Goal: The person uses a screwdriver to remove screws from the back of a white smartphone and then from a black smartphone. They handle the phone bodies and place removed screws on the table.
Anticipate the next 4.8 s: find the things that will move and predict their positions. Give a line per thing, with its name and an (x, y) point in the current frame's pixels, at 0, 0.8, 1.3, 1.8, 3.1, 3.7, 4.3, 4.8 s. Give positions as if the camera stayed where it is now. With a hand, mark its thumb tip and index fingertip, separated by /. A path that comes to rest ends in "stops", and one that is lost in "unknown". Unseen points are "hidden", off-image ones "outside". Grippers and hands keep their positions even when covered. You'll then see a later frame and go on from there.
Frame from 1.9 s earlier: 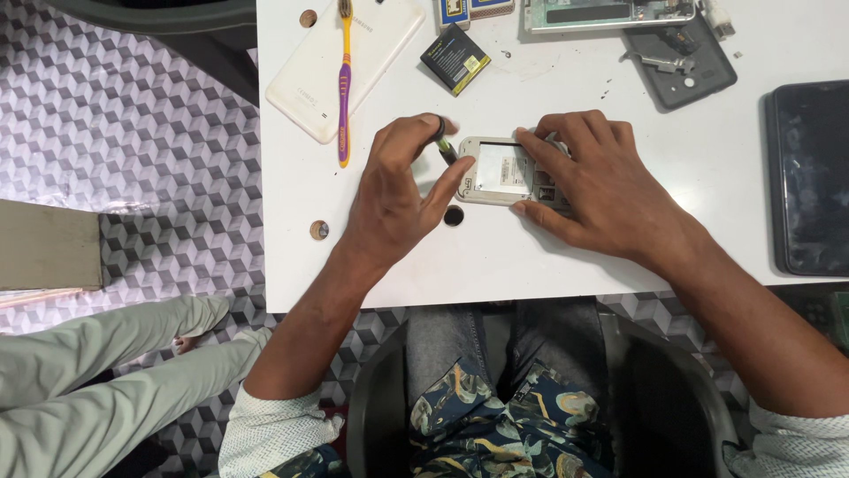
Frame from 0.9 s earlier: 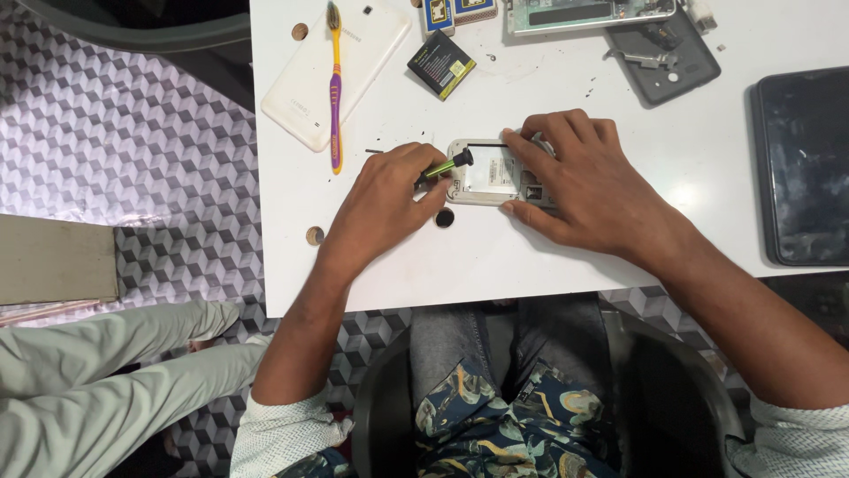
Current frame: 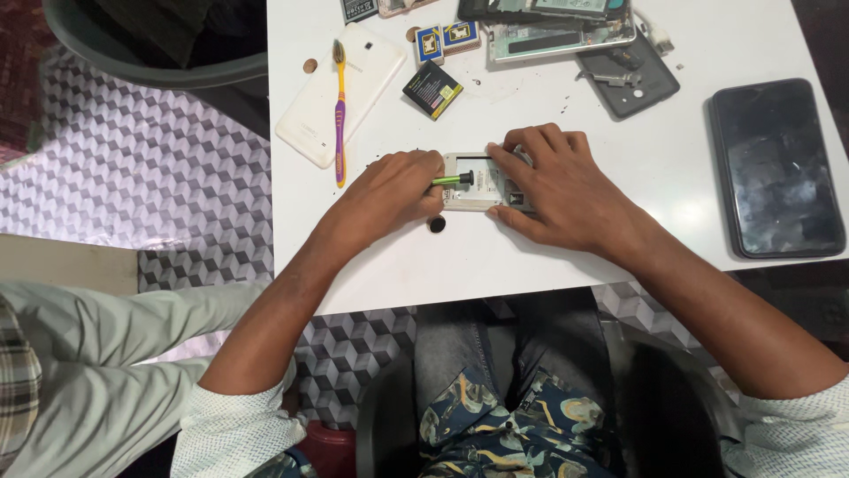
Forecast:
green and black precision screwdriver: (430, 182) (437, 141) (545, 73) (552, 75) (321, 90) (315, 90) (314, 94) (320, 96)
white smartphone body without back cover: (494, 183) (491, 181) (509, 176) (513, 176) (472, 175) (476, 177) stops
left hand: (435, 191)/(430, 180) (445, 158)/(441, 149) (553, 85)/(545, 82) (560, 84)/(556, 84) (336, 102)/(332, 83) (332, 106)/(265, 73) (332, 105)/(255, 80) (338, 106)/(261, 78)
right hand: (494, 210)/(497, 151) (491, 213)/(497, 146) (495, 204)/(514, 143) (498, 203)/(519, 144) (514, 223)/(514, 142) (520, 226)/(507, 157) (519, 227)/(514, 152) (521, 225)/(517, 151)

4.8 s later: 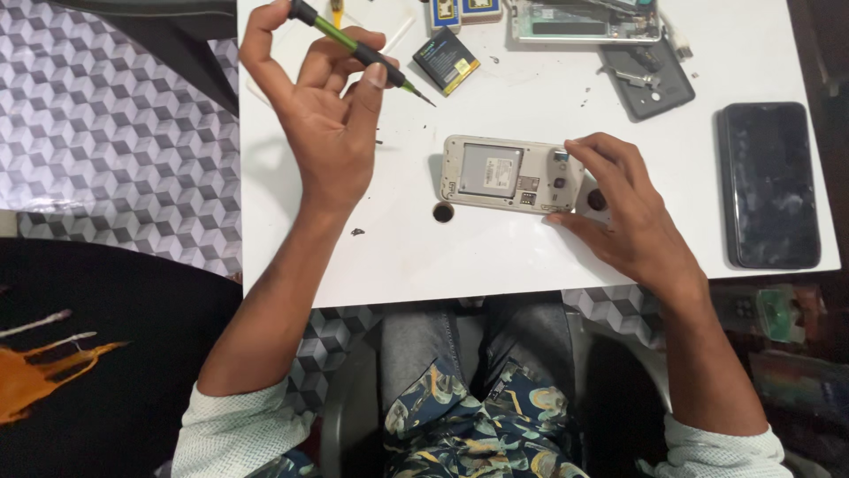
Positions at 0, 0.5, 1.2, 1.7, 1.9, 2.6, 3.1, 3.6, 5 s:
green and black precision screwdriver: (366, 56) (370, 54) (359, 57) (363, 74) (363, 78) (383, 97) (383, 102) (392, 100) (377, 96)
left hand: (381, 71)/(297, 20) (387, 66)/(299, 24) (373, 72)/(294, 25) (371, 88)/(312, 15) (368, 93)/(314, 17) (380, 112)/(360, 31) (380, 114)/(373, 33) (392, 113)/(380, 32) (381, 109)/(361, 23)
right hand: (552, 226)/(566, 148) (551, 225)/(566, 153) (550, 225)/(564, 155) (550, 225)/(571, 155) (550, 225)/(571, 155) (551, 228)/(604, 142) (547, 235)/(601, 144) (546, 224)/(586, 131) (528, 252)/(567, 152)

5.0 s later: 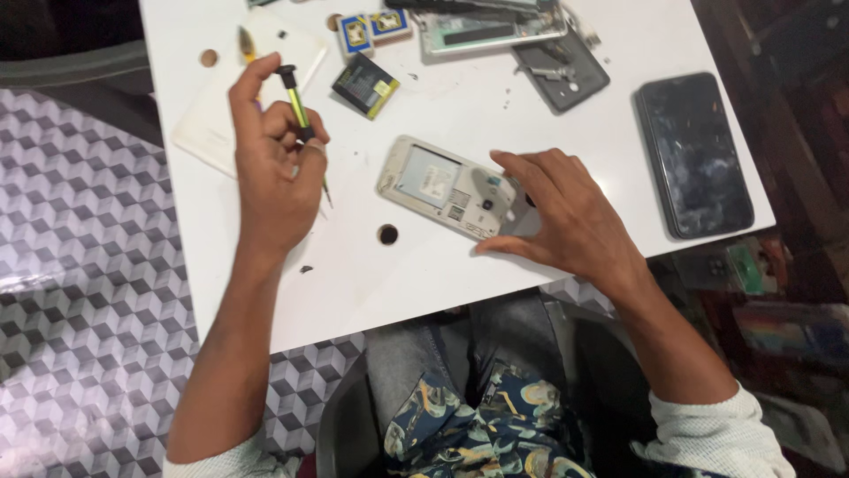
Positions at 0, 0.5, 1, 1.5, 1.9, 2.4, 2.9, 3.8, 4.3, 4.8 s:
green and black precision screwdriver: (306, 134) (292, 137) (292, 135) (290, 137) (292, 125) (363, 149) (396, 162) (402, 163) (410, 161) (418, 165)
white smartphone body without back cover: (446, 190) (448, 216) (456, 223) (474, 212) (478, 208) stops
left hand: (314, 145)/(273, 71) (299, 145)/(252, 65) (299, 140)/(254, 74) (295, 140)/(250, 76) (307, 132)/(242, 78) (371, 161)/(316, 109) (401, 178)/(365, 129) (408, 180)/(375, 134) (420, 182)/(396, 135) (423, 187)/(406, 142)
right hand: (484, 256)/(499, 156) (505, 256)/(483, 191) (478, 212)/(407, 222) (498, 234)/(477, 161) (496, 239)/(483, 165) (501, 231)/(494, 163) (500, 228)/(486, 159) stops

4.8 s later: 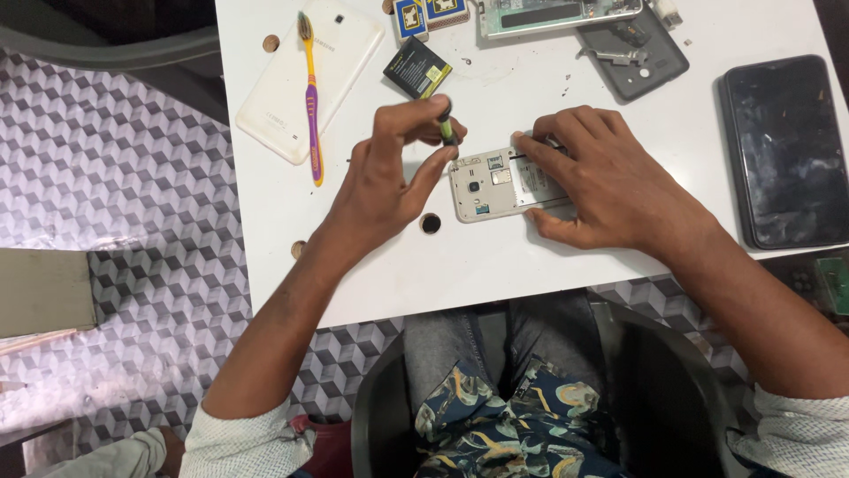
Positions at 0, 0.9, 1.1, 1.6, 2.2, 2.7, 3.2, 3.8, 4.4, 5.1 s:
green and black precision screwdriver: (447, 134) (440, 136) (441, 139) (445, 139) (432, 132) (444, 139) (433, 134) (423, 132) (407, 138) (427, 134)
left hand: (452, 159)/(434, 108) (460, 152)/(411, 104) (466, 153)/(423, 102) (456, 164)/(429, 117) (459, 145)/(410, 88) (452, 167)/(430, 119) (463, 152)/(422, 94) (452, 154)/(402, 111) (435, 155)/(385, 111) (451, 157)/(408, 118)
right hand: (533, 213)/(523, 137) (532, 215)/(523, 137) (533, 214)/(524, 138) (529, 214)/(520, 137) (529, 215)/(519, 138) (529, 215)/(519, 139) (529, 217)/(518, 140) (513, 222)/(518, 142) stops

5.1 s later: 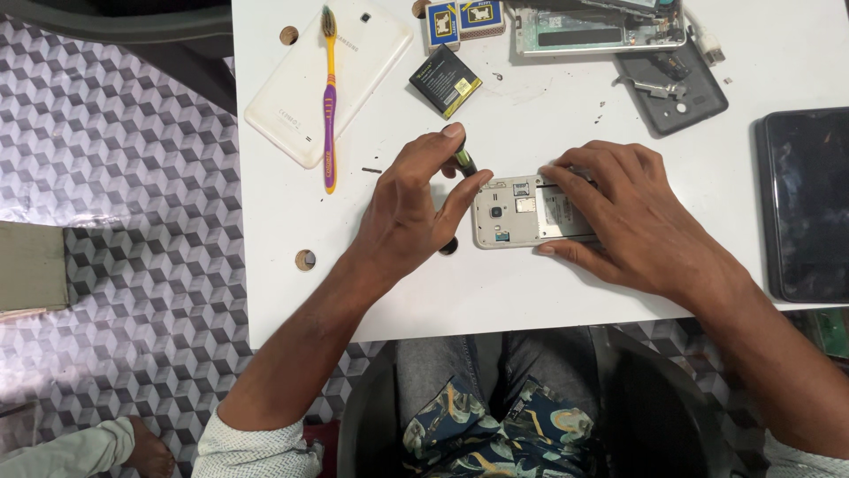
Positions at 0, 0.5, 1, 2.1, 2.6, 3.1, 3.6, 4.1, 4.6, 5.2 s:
green and black precision screwdriver: (464, 161) (476, 164) (464, 156) (482, 169) (470, 169) (464, 163) (464, 158) (484, 161) (465, 164) (479, 165)
left hand: (483, 183)/(451, 146) (487, 189)/(463, 148) (487, 174)/(454, 119) (486, 195)/(478, 150) (497, 179)/(469, 129) (495, 173)/(457, 121) (485, 171)/(455, 117) (491, 189)/(481, 142) (497, 171)/(461, 114) (491, 185)/(471, 134)
right hand: (544, 254)/(551, 175) (544, 256)/(548, 176) (544, 255)/(546, 173) (537, 253)/(557, 176) (502, 234)/(541, 170) stops

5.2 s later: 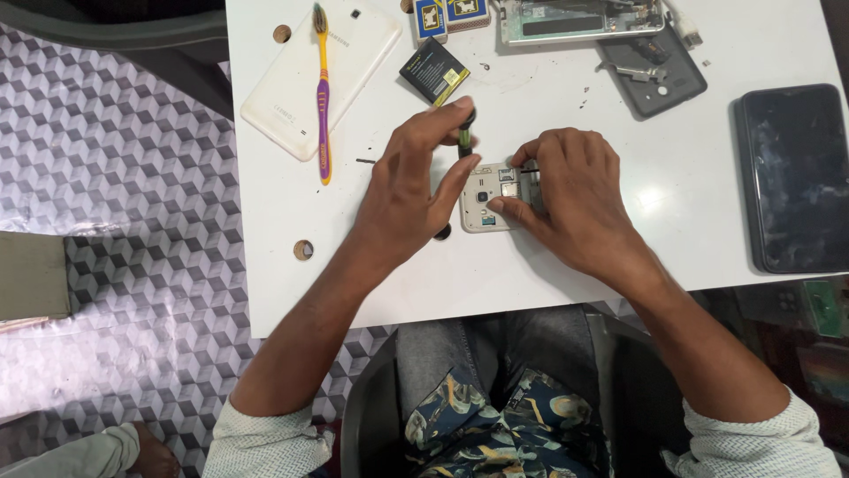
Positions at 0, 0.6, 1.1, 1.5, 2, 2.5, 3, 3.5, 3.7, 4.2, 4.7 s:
green and black precision screwdriver: (464, 142) (457, 139) (456, 145) (457, 147) (457, 143) (443, 139) (447, 137) (442, 138) (461, 136) (452, 136) (460, 137)
left hand: (477, 164)/(455, 110) (470, 165)/(442, 109) (477, 161)/(441, 114) (481, 163)/(446, 125) (478, 163)/(447, 113) (464, 148)/(419, 114) (469, 153)/(434, 108) (469, 150)/(416, 100) (470, 158)/(448, 111) (469, 160)/(431, 99) (478, 166)/(451, 98)

